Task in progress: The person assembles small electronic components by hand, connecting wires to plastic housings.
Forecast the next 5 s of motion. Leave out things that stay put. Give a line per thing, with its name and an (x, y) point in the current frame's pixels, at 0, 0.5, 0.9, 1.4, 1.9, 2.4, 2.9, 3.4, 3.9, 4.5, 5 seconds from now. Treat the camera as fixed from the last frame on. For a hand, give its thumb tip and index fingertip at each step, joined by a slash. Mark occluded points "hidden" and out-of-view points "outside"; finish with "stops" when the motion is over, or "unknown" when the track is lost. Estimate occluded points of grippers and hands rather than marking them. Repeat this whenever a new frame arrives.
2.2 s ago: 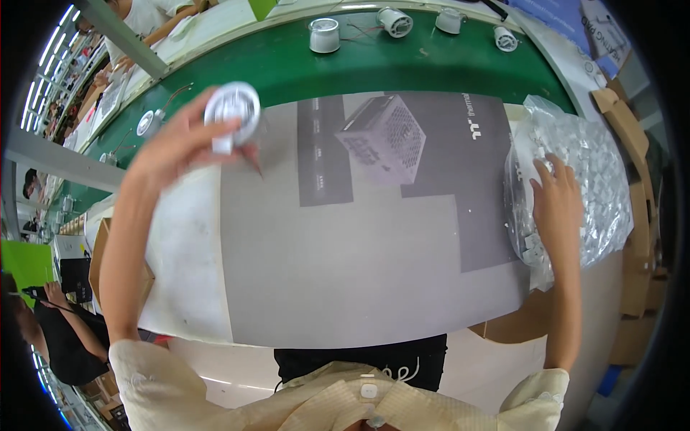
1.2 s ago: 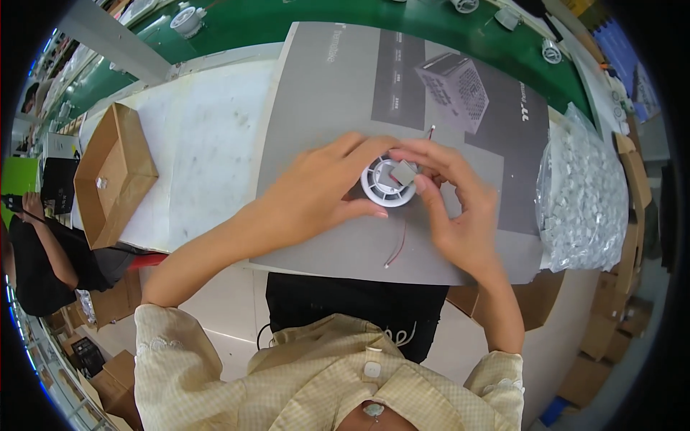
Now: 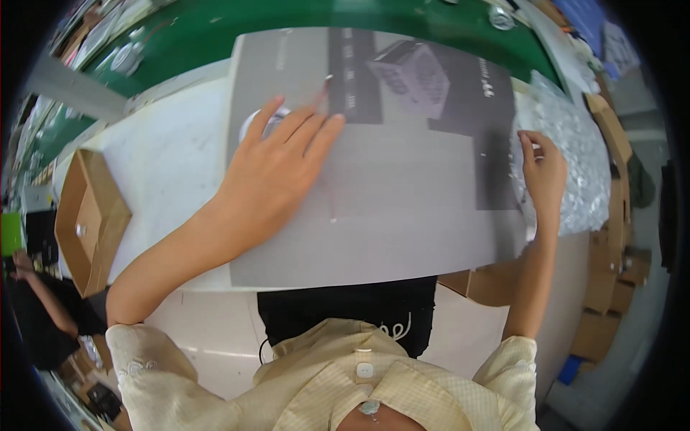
round white housing with wires: (264, 129) hidden hidden hidden hidden hidden hidden hidden hidden hidden (315, 148)
small white plastic connector: hidden hidden (536, 118) (449, 135) (432, 143) (425, 149) (434, 132) (434, 129) (434, 135) (431, 149) (414, 172)
left hand: (296, 161)/(338, 109) (264, 122)/(290, 103) (315, 121)/(345, 115) (340, 122)/(370, 123) (364, 114)/(374, 111) (360, 94)/(360, 87) (389, 119)/(387, 114) (405, 138)/(404, 137) (410, 143)/(408, 145) (407, 154)/(404, 159) (392, 171)/(388, 171)
right hand: (520, 139)/(519, 132) (531, 111)/(536, 100) (533, 124)/(534, 103) (447, 142)/(442, 109) (444, 152)/(433, 128) (430, 163)/(420, 143) (427, 148)/(431, 111) (429, 145)/(434, 103) (426, 148)/(434, 111) (423, 161)/(432, 129) (413, 185)/(420, 153)

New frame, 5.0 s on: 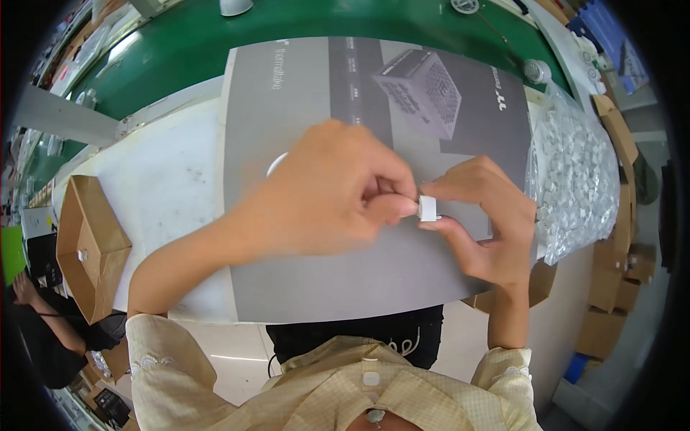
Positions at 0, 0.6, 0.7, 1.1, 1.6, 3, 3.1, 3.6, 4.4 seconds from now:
small white plastic connector: (428, 208) (430, 201) (434, 198) (441, 188) (438, 190) (425, 183) (417, 184) (412, 177) (398, 180)
round white housing with wires: (235, 5) (235, 5) (235, 5) (235, 5) (235, 5) (200, 10) (173, 14) (174, 108) (171, 153)
left hand: (404, 209)/(400, 207) (405, 189)/(397, 187) (408, 189)/(400, 184) (418, 192)/(408, 194) (415, 187)/(411, 186) (211, 16)/outside (186, 14)/(165, 2) (157, 80)/(187, 100) (238, 6)/outside
right hand: (426, 221)/(435, 188) (418, 214)/(433, 182) (419, 213)/(435, 181) (427, 208)/(445, 173) (423, 209)/(441, 171) (420, 196)/(426, 170) (416, 196)/(422, 171) (412, 191)/(416, 166) (397, 193)/(402, 170)

